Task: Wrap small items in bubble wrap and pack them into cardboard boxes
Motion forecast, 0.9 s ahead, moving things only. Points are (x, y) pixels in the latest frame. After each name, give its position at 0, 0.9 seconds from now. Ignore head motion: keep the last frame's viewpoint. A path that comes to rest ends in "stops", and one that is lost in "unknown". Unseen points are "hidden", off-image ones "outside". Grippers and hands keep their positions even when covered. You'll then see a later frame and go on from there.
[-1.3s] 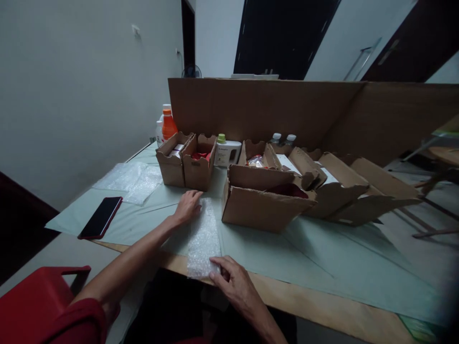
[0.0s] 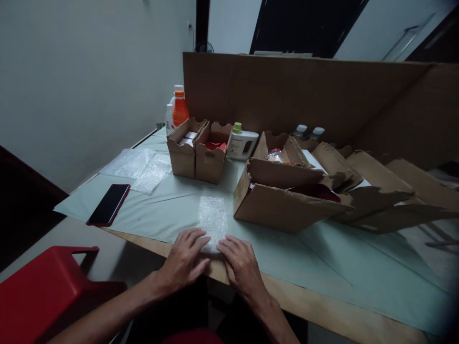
clear bubble wrap sheet: (213, 225) (212, 239)

